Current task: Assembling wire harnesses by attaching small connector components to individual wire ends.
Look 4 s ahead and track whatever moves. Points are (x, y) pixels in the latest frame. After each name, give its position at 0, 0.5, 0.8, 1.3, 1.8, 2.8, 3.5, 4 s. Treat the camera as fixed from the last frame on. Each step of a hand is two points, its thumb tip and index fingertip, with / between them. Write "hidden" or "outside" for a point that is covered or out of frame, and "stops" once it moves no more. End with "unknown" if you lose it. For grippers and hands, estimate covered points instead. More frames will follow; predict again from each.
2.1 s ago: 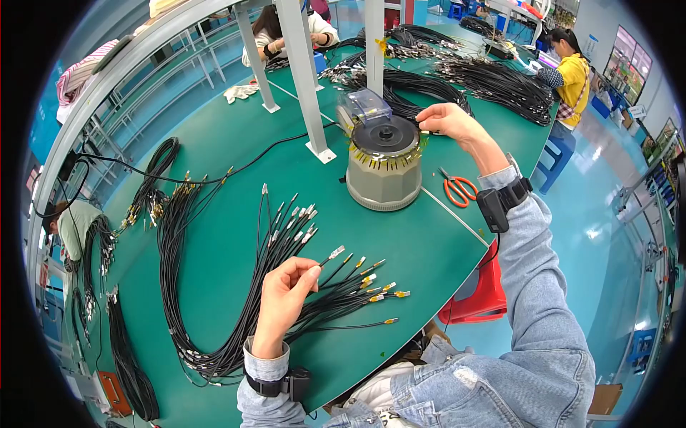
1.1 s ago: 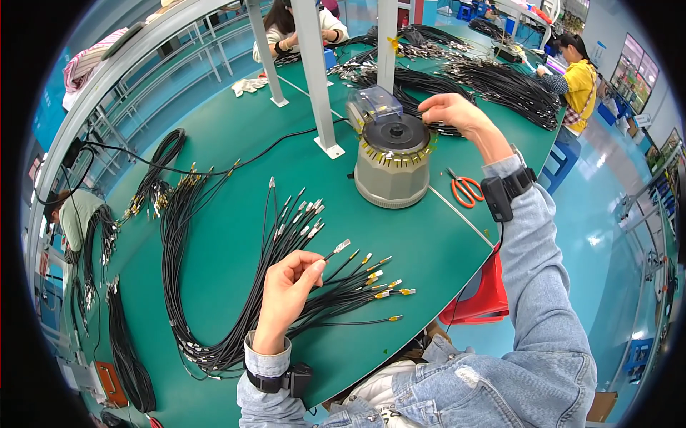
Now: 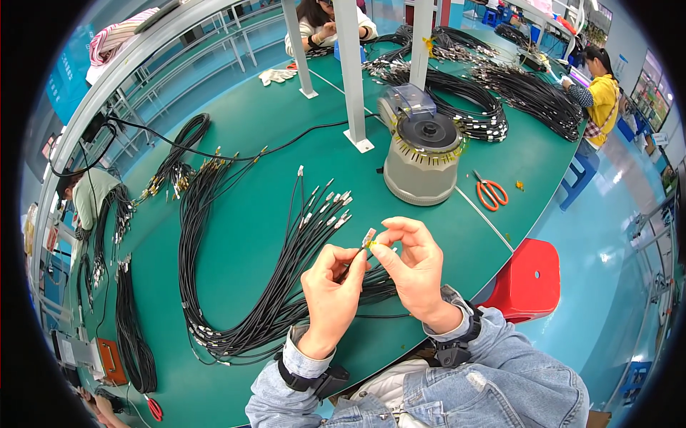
left hand: (362, 255)/(359, 258) (364, 257)/(359, 260) (364, 258)/(359, 260) (362, 253)/(361, 255) (361, 250)/(364, 251) (358, 251)/(358, 250) (359, 252)/(360, 244) (360, 253)/(359, 243)

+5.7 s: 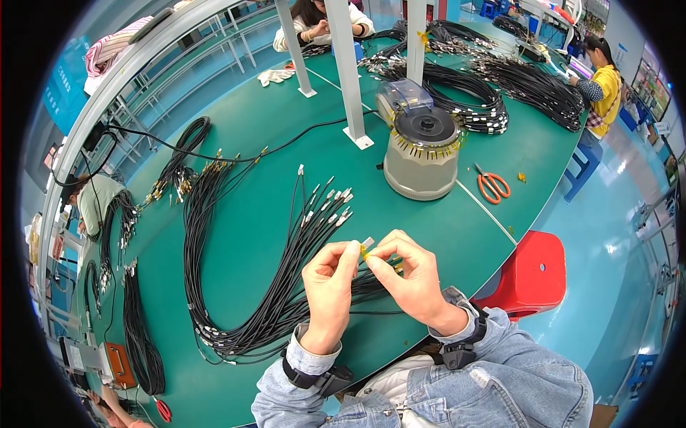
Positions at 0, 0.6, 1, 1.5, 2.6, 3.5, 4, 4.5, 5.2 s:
yellow tape strip: (364, 253) (364, 251) (367, 251) (368, 245) (363, 244) (358, 242) (361, 245) (368, 245) (379, 245)
left hand: (354, 246)/(359, 251) (354, 245)/(361, 248) (355, 247)/(362, 252) (360, 256)/(357, 246) (358, 250)/(357, 250) (353, 249)/(356, 254) (351, 249)/(363, 257) (364, 252)/(372, 264) (343, 246)/(340, 238)
right hand: (371, 263)/(372, 261) (373, 261)/(376, 260) (375, 260)/(377, 260) (379, 254)/(377, 254) (372, 250)/(367, 247) (367, 247)/(366, 248) (366, 245)/(365, 244) (380, 237)/(372, 239) (448, 112)/(454, 115)

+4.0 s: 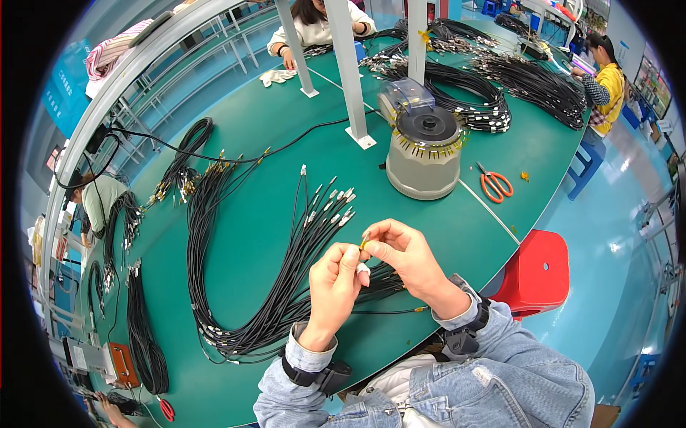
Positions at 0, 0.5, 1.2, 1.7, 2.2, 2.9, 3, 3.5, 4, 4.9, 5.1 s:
black cable with silver connector: (364, 243) (371, 243) (382, 244) (382, 244) (382, 244) hidden hidden hidden hidden hidden hidden
yellow tape strip: (363, 245) (371, 246) (381, 246) (381, 246) (381, 246) hidden hidden hidden hidden hidden hidden
black cable with silver connector: hidden hidden hidden hidden (330, 227) (352, 234) stops
yellow tape strip: hidden hidden (452, 115) (451, 86) (395, 199) (354, 241) stops
left hand: (354, 249)/(365, 257) (366, 253)/(374, 264) (345, 246)/(342, 238) (315, 237)/(309, 232) (328, 238)/(324, 231) (346, 247)/(351, 239) (346, 248)/(350, 240) (345, 248)/(350, 240) (344, 246)/(351, 240) (343, 247)/(346, 248) (343, 248)/(346, 250)
right hand: (368, 245)/(367, 244) (382, 237)/(374, 239) (450, 111)/(457, 114) (452, 91)/(454, 95) (401, 195)/(397, 198) (360, 248)/(361, 246) (358, 248)/(359, 246) (355, 246)/(358, 245) (356, 247)/(358, 246) stops

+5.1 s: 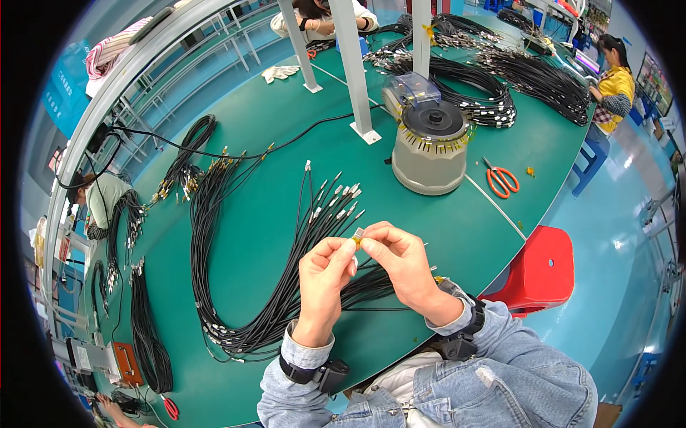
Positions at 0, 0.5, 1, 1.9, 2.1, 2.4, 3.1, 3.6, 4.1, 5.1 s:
black cable with silver connector: (358, 234) (372, 242) (373, 244) (376, 245) (379, 244) (367, 238) (366, 235) (364, 234) (365, 235) (365, 240)
yellow tape strip: (357, 241) (366, 243) (369, 245) (373, 246) (376, 247) (365, 245) (362, 239) (361, 239) (362, 239) (363, 245)
left hand: (350, 245)/(353, 247) (365, 252)/(358, 250) (366, 255)/(365, 254) (370, 256)/(367, 258) (372, 253)/(365, 254) (358, 249)/(357, 252) (358, 251)/(352, 245) (353, 250)/(349, 245) (355, 250)/(351, 246) (358, 252)/(361, 252)
right hand: (367, 245)/(362, 242) (400, 225)/(397, 218) (381, 247)/(384, 240) (382, 248)/(385, 243) (387, 237)/(388, 231) (380, 245)/(379, 235) (371, 250)/(371, 248) stops

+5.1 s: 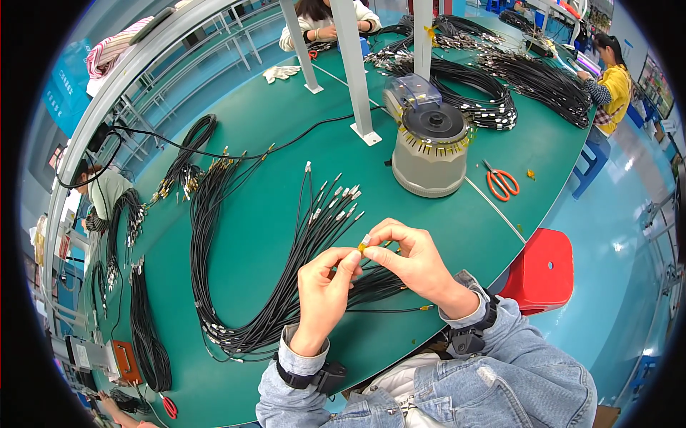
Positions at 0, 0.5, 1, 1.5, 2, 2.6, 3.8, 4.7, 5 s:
black cable with silver connector: (364, 242) (361, 243) (360, 253) (388, 243) (388, 243) (388, 243) hidden hidden hidden
yellow tape strip: (362, 247) (359, 246) (373, 245) (387, 244) (387, 244) (387, 244) hidden hidden hidden
black cable with silver connector: hidden hidden hidden hidden hidden (314, 229) (374, 223) (378, 225) (381, 228)
yellow tape strip: hidden hidden hidden hidden (468, 117) (430, 167) (375, 233) stops
left hand: (357, 255)/(360, 254) (350, 253)/(362, 261) (351, 250)/(364, 266) (381, 273)/(378, 257) (317, 239)/(311, 232) (310, 241)/(303, 239) (368, 247)/(371, 229) (373, 250)/(373, 228) (374, 251)/(374, 232)
right hand: (370, 254)/(369, 251) (372, 249)/(368, 248) (366, 250)/(362, 251) (472, 112)/(470, 113) (465, 108)/(468, 115) (436, 165)/(431, 168) (381, 238)/(381, 237) stops

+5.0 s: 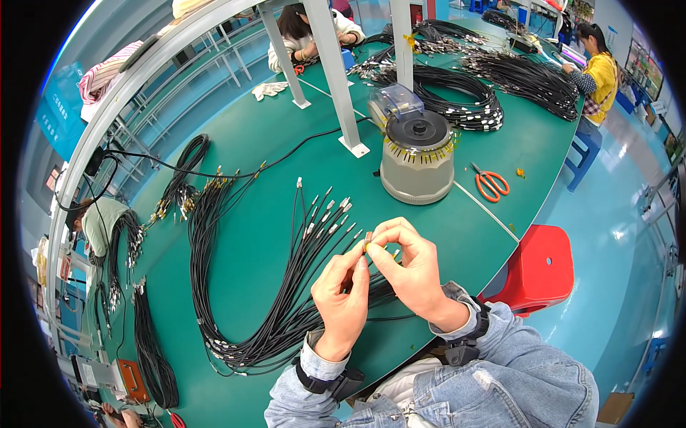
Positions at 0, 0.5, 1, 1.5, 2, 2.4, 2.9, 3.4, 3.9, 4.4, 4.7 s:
black cable with silver connector: (369, 239) (360, 246) (362, 246) (367, 242) (368, 248) (369, 249) (371, 256) (376, 257) hidden hidden hidden
yellow tape strip: (367, 246) (360, 253) (362, 253) (365, 248) (366, 251) (367, 252) (371, 258) (376, 258) hidden hidden hidden
left hand: (364, 261)/(363, 243) (350, 254)/(355, 258) (353, 254)/(356, 259) (361, 260)/(362, 255) (359, 261)/(367, 262) (359, 261)/(372, 266) (364, 266)/(377, 280) (370, 266)/(378, 274) (343, 257)/(337, 252) (355, 246)/(351, 239) (356, 240)/(354, 236)
right hand: (371, 251)/(373, 250) (372, 257)/(369, 249) (373, 257)/(369, 257) (375, 253)/(372, 255) (374, 254)/(373, 256) (375, 254)/(373, 254) (376, 259)/(373, 263) (386, 238)/(374, 248) (465, 155)/(457, 157) (451, 120)/(453, 126) (452, 123)/(453, 125)

